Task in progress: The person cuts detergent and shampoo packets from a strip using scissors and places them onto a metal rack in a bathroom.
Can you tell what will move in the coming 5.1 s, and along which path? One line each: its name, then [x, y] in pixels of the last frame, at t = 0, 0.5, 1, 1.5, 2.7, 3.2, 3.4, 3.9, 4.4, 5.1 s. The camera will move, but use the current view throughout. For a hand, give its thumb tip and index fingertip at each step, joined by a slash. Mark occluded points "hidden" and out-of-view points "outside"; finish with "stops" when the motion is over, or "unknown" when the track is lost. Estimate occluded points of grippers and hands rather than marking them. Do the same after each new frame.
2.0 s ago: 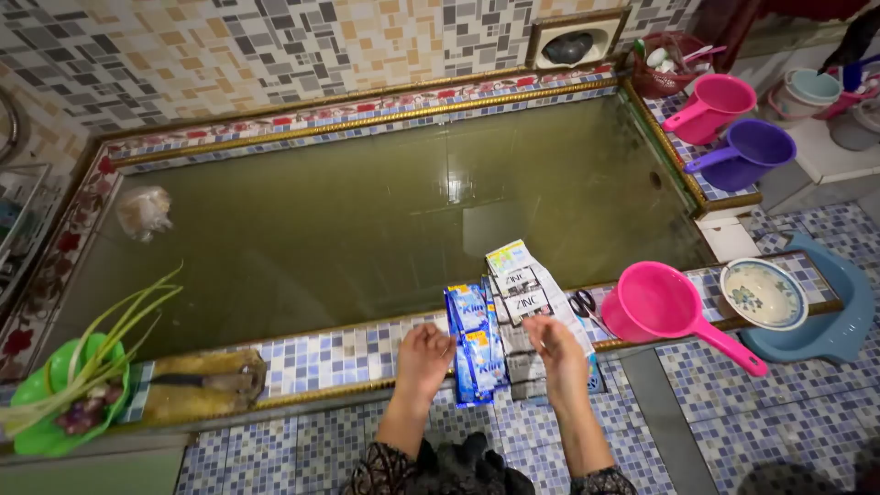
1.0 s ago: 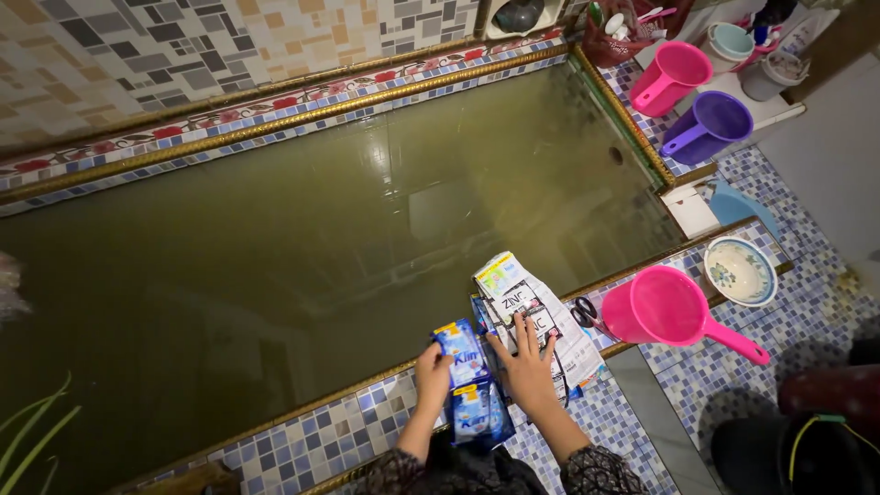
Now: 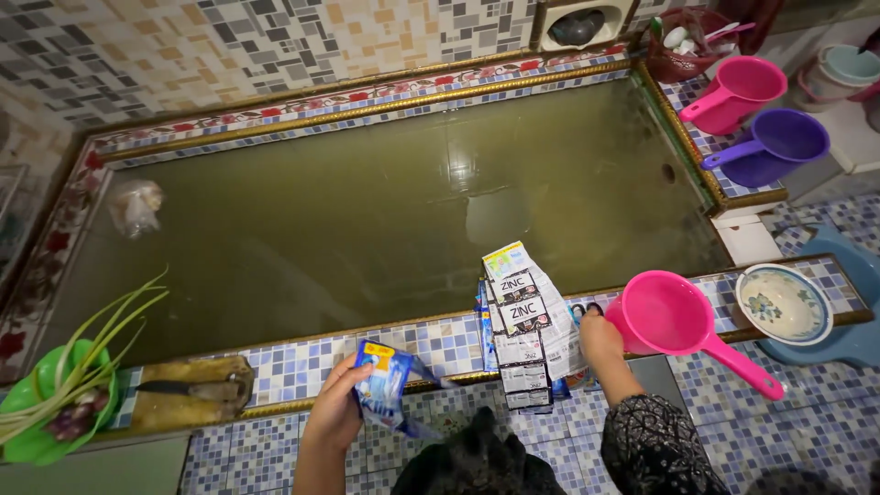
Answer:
blue detergent sachet strip: [389, 385] [350, 401] [281, 399] [279, 414] [289, 400] [288, 423] [293, 425] [299, 427] [259, 450] [283, 462]
black-handled scissors: [588, 313] [572, 313] [446, 353] [441, 351] [399, 437] [384, 445] [388, 448] [390, 453] [390, 453] [385, 459]
left hand: [367, 367]/[379, 354] [330, 379]/[350, 375] [278, 437]/[298, 401] [282, 449]/[314, 401] [313, 395]/[325, 375] [315, 421]/[323, 397] [320, 422]/[327, 401] [324, 428]/[331, 402] [288, 450]/[300, 416] [312, 463]/[320, 416]
right hand: [590, 321]/[595, 319] [576, 326]/[584, 318] [462, 356]/[447, 333] [430, 360]/[451, 357] [398, 471]/[409, 455] [374, 486]/[399, 468] [375, 482]/[406, 468] [373, 488]/[406, 472] [376, 486]/[401, 476] [371, 488]/[393, 482]

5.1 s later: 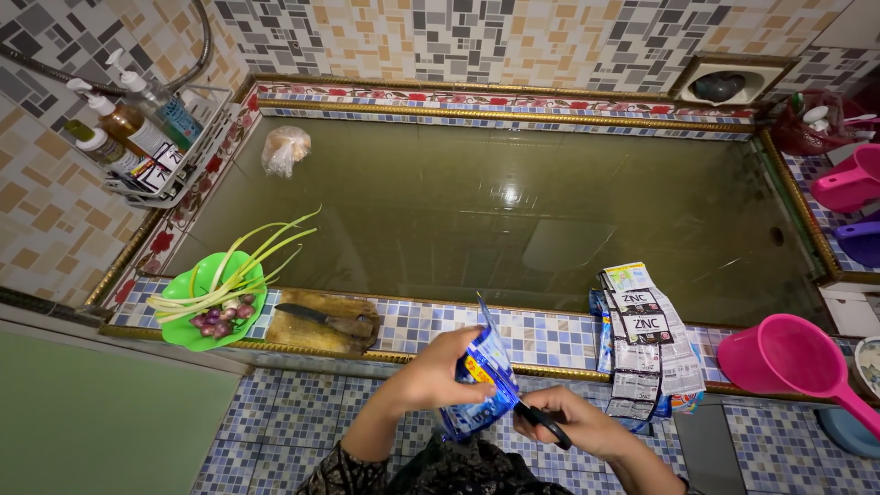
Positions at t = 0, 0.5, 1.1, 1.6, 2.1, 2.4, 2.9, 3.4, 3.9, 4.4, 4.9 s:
blue detergent sachet strip: [483, 381] [493, 385] [473, 385] [475, 383] [470, 387] [458, 370] [474, 371] [430, 352] [420, 346] [451, 326] [469, 317]
black-handled scissors: [533, 415] [537, 410] [523, 402] [521, 398] [517, 396] [550, 352] [521, 346] [524, 325] [511, 302] [522, 327] [522, 302]
single blue detergent sachet: hidden hidden hidden hidden hidden hidden hidden [491, 341] [484, 334] [484, 321] [484, 321]
left hand: [493, 393]/[495, 357] [503, 401]/[504, 364] [472, 363]/[484, 352] [479, 361]/[482, 352] [475, 362]/[475, 359] [453, 337]/[454, 335] [468, 334]/[473, 332] [410, 321]/[411, 314] [399, 323]/[402, 319] [433, 303]/[434, 299] [461, 338]/[465, 334]
right hand: [541, 431]/[535, 438] [539, 420]/[526, 430] [542, 405]/[532, 430] [540, 398]/[528, 426] [538, 398]/[528, 426] [528, 374]/[522, 340] [514, 361]/[509, 345] [520, 333]/[524, 320] [511, 312]/[516, 308] [495, 336]/[505, 325] [499, 314]/[513, 307]

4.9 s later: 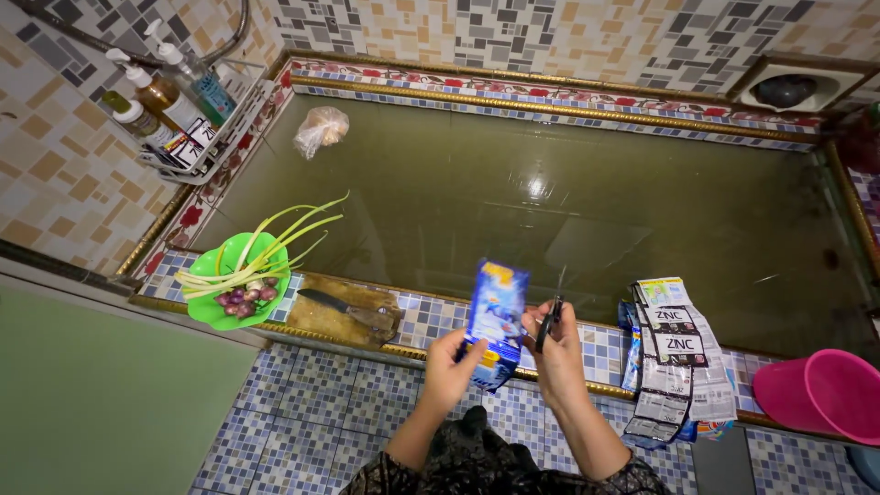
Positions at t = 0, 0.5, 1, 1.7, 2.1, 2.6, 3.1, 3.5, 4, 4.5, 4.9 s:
blue detergent sachet strip: [495, 323] [464, 341] [478, 328] [485, 369] [484, 372] [483, 376] [504, 383] [514, 391] [507, 408] [505, 414] [497, 387]
black-handled scissors: [553, 313] [534, 357] [548, 404] [540, 421] [542, 425] [540, 428] [544, 428] [547, 433] [542, 427] [542, 421] [559, 409]
left hand: [484, 344]/[488, 339] [460, 331]/[462, 315] [466, 339]/[474, 314] [490, 365]/[496, 336] [491, 368]/[497, 348] [491, 373]/[499, 347] [508, 385]/[516, 362] [518, 400]/[525, 376] [514, 412]/[530, 380] [513, 401]/[512, 394] [498, 360]/[503, 359]
right hand: [527, 323]/[542, 317] [532, 370]/[513, 371] [549, 424]/[545, 427] [550, 441]/[547, 450] [552, 444]/[548, 452] [546, 451]/[554, 458] [549, 446]/[549, 454] [549, 443]/[548, 456] [543, 439]/[545, 453] [555, 434]/[541, 450] [550, 419]/[533, 411]

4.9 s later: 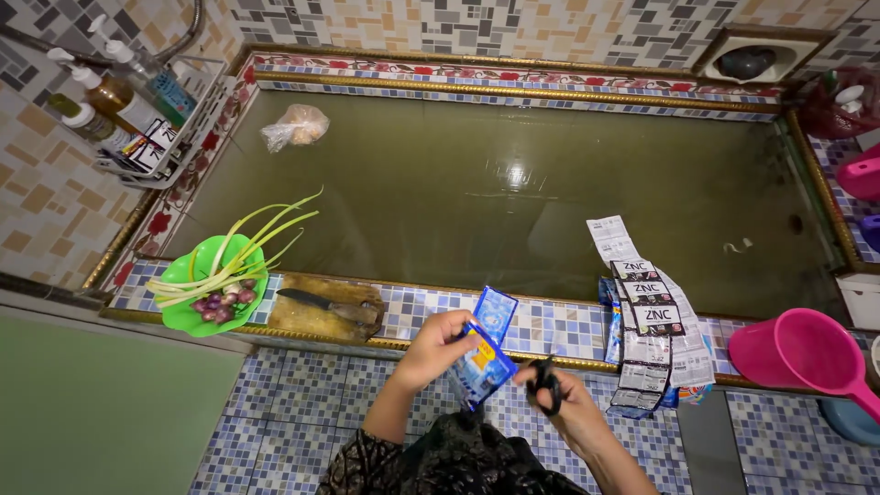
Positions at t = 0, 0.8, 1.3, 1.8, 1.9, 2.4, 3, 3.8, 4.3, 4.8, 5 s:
blue detergent sachet strip: [481, 366] [430, 327] [438, 337] [492, 320] [510, 312] [496, 343] [476, 344] [490, 363] [493, 362] [500, 377] [508, 384]
black-handled scissors: [545, 381] [543, 321] [532, 302] [530, 312] [548, 307] [575, 318] [558, 415] stops
single blue detergent sachet: hidden [514, 324] [494, 317] hidden hidden hidden [499, 307] stops
left hand: [481, 339]/[485, 337] [415, 304]/[420, 292] [426, 308]/[430, 308] [475, 295]/[481, 285] [485, 301]/[490, 291] [483, 328]/[485, 326] [474, 338]/[475, 318] [495, 354]/[496, 339] [498, 355]/[500, 339] [510, 369]/[508, 343] [517, 377]/[517, 354]
right hand: [536, 392]/[519, 386] [530, 329]/[528, 327] [527, 312]/[533, 312] [508, 329]/[508, 324] [524, 320]/[527, 320] [551, 327]/[549, 333] [586, 448]/[566, 443] [576, 446]/[568, 445] [565, 443]/[571, 446] [560, 438]/[557, 445] [565, 433]/[558, 444]

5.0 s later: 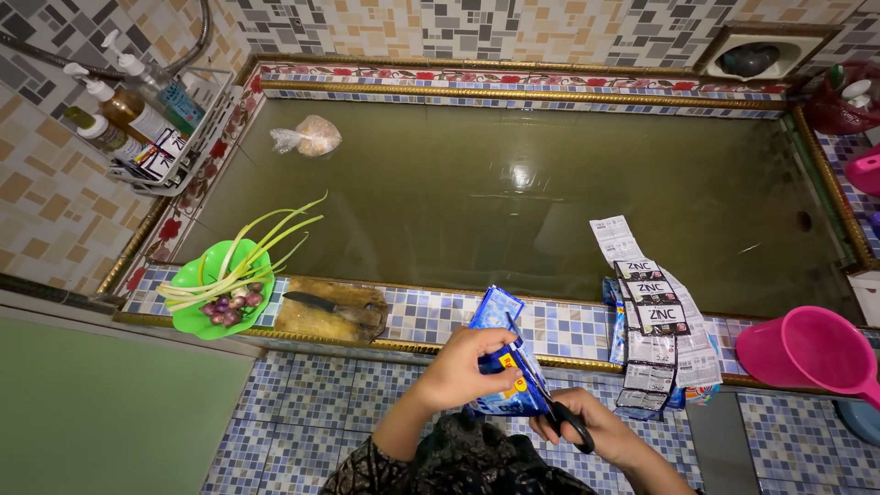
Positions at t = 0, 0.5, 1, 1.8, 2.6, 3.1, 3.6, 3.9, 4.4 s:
blue detergent sachet strip: [510, 382] [515, 388] [509, 389] [457, 335] [451, 334] [492, 339] [501, 345] [497, 323] [496, 313]
black-handled scissors: [558, 412] [560, 412] [552, 407] [579, 355] [562, 341] [574, 338] stops
left hand: [519, 375]/[519, 352] [527, 385]/[527, 361] [516, 367]/[523, 363] [445, 309]/[451, 304] [445, 320]/[444, 318] [487, 323]/[489, 317] [497, 329]/[493, 326] [488, 319]/[472, 310] [500, 350]/[472, 306]
right hand: [567, 430]/[561, 441] [566, 427]/[562, 439] [563, 426]/[559, 443] [564, 363]/[571, 370] [561, 346]/[574, 339] [517, 340]/[513, 326] [518, 346]/[521, 345] [518, 311]/[520, 314] [504, 304]/[512, 298]

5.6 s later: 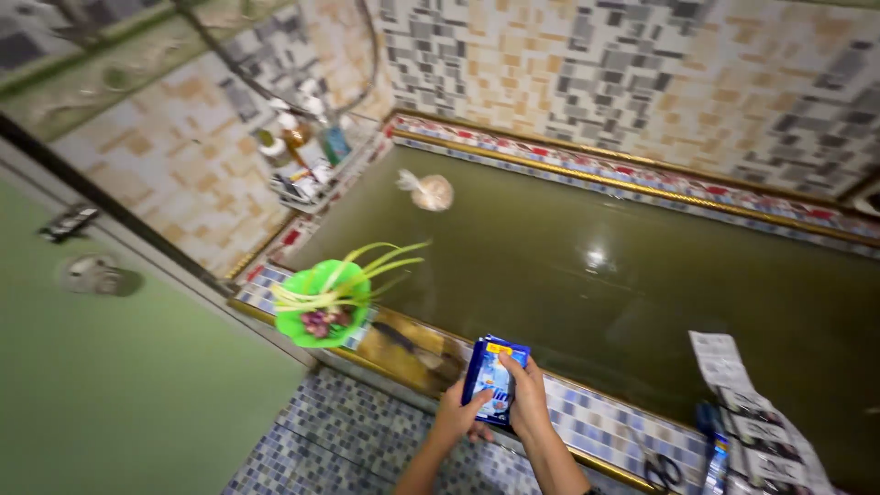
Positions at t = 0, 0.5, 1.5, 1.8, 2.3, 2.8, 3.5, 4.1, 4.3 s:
blue detergent sachet strip: [495, 380] [350, 338] [395, 100] [372, 112] [358, 122] [345, 108] stops
left hand: [489, 394]/[487, 382] [358, 361]/[360, 353] [369, 201]/[368, 192] [357, 197]/[356, 189] [358, 197]/[358, 190] [356, 195]/[357, 190] [356, 189]/[357, 184] [389, 288]/[386, 292] [420, 338]/[416, 343]
right hand: [503, 355]/[502, 349] [372, 359]/[374, 347] [406, 124]/[409, 114] [386, 129]/[388, 124] [374, 131]/[375, 116] [380, 131]/[379, 125] [399, 121]/[395, 123] [466, 331]/[460, 331] [488, 382]/[482, 381]

